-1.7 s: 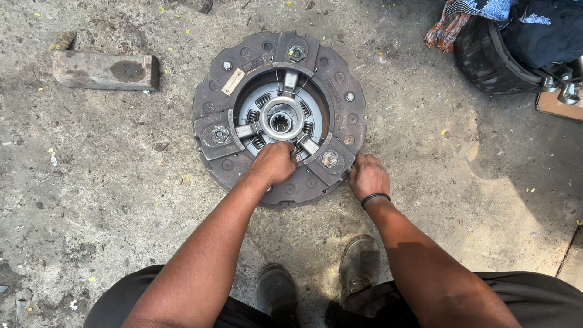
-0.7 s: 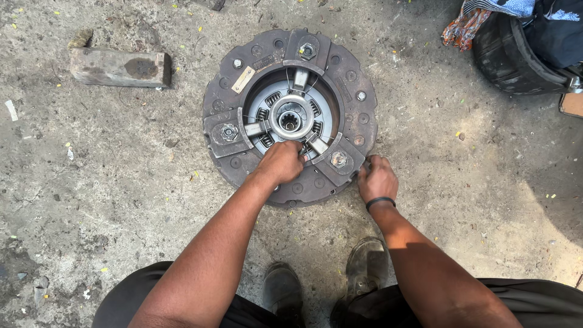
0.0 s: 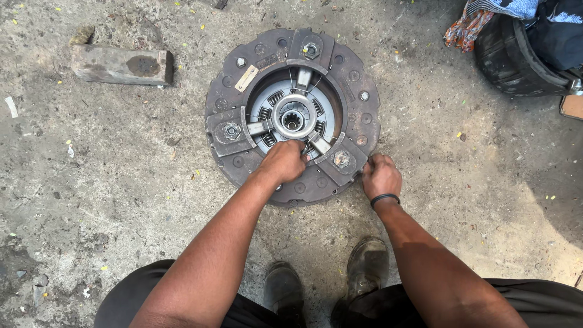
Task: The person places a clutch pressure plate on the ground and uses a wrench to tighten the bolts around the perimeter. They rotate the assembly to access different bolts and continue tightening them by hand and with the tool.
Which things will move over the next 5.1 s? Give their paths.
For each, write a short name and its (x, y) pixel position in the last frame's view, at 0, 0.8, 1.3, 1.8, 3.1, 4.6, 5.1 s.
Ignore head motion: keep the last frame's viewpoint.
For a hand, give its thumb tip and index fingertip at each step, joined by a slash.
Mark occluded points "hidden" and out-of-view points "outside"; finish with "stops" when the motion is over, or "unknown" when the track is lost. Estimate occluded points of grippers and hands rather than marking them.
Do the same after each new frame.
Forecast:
left hand: (307, 160)/(302, 157) (306, 160)/(302, 155) (307, 161)/(302, 158) (306, 161)/(302, 153) (307, 161)/(302, 157) (308, 161)/(302, 157) (325, 173)/(334, 156)

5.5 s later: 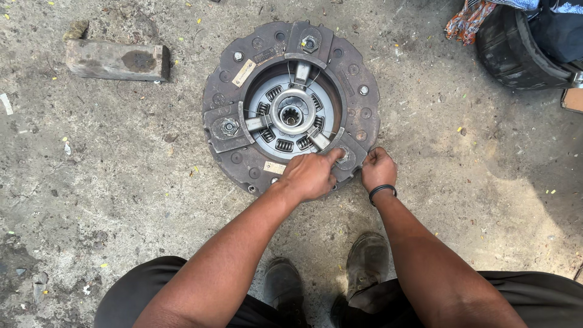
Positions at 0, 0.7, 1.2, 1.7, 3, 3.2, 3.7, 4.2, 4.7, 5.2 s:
left hand: (327, 179)/(338, 154) (327, 173)/(335, 147) (325, 181)/(335, 155) (340, 175)/(338, 146) (301, 149)/(302, 141) (297, 146)/(295, 139) (295, 149)/(295, 141) (297, 150)/(295, 141) (298, 150)/(295, 141) (298, 151)/(294, 147)

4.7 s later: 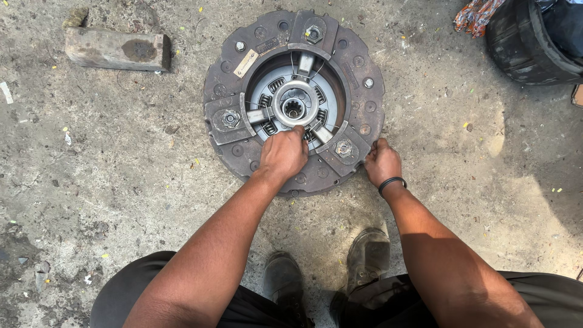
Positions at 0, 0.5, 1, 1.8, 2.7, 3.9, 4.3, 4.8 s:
round metal clutch pressure plate: (294, 104) (294, 104) (294, 104) (294, 104) (295, 103) (298, 105) (306, 108) (302, 104)
left hand: (301, 143)/(299, 134) (302, 144)/(297, 139) (302, 125)/(304, 121) (319, 117)/(315, 116) (289, 148)/(273, 139) (305, 163)/(304, 161) (307, 157)/(303, 160) (304, 160)/(301, 161)
right hand: (372, 157)/(374, 150) (370, 157)/(375, 152) (402, 110)/(407, 101) (326, 108)/(314, 124) (329, 159)/(376, 134) (358, 144)/(407, 116) (385, 114)/(398, 110) (378, 150)/(379, 153)

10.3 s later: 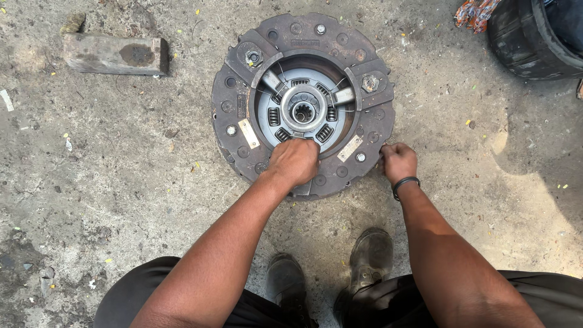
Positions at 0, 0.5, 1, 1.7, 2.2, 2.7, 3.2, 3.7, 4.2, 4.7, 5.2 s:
small steel bolt: hidden hidden hidden hidden hidden hidden hidden hidden (405, 110) (324, 109) (315, 109)
left hand: (310, 165)/(306, 163) (309, 165)/(305, 163) (311, 165)/(307, 163) (310, 165)/(307, 164) (310, 165)/(306, 163) (312, 165)/(307, 162) (307, 163)/(307, 163) (306, 164)/(306, 164) (330, 134)/(327, 133) (313, 104)/(314, 104) (319, 112)/(319, 110)
right hand: (384, 148)/(384, 154) (379, 149)/(380, 154) (383, 151)/(379, 158) (382, 151)/(377, 158) (382, 149)/(386, 153) (381, 150)/(380, 149) (382, 153)/(380, 153) (382, 150)/(381, 151) (421, 105)/(415, 109) (334, 106)/(328, 108) (330, 107)/(323, 114)

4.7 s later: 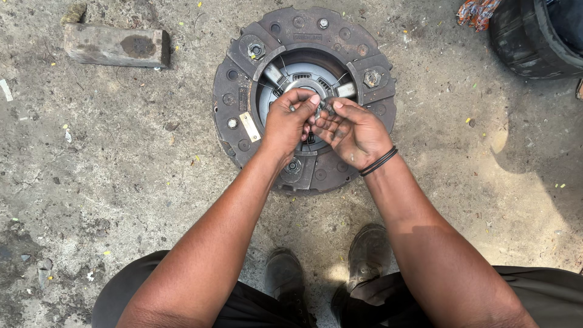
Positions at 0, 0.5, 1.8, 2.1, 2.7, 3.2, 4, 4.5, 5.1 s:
round metal clutch pressure plate: (304, 100) (304, 100) (307, 103) (310, 105) (317, 105) (321, 102) stops
left hand: (317, 100)/(318, 100) (323, 109)/(323, 107) (276, 133)/(274, 130) (286, 139)/(281, 136) (320, 160)/(314, 153) (347, 159)/(339, 157) (312, 162)/(314, 162) (311, 162)/(315, 163) (315, 154)/(315, 169)
right hand: (338, 103)/(332, 104) (334, 104)/(327, 111) (283, 176)/(303, 160) (296, 178)/(315, 160) (344, 174)/(345, 144) (370, 158)/(365, 112) (402, 152)/(402, 150) (403, 152)/(406, 146) (395, 158)/(402, 148)

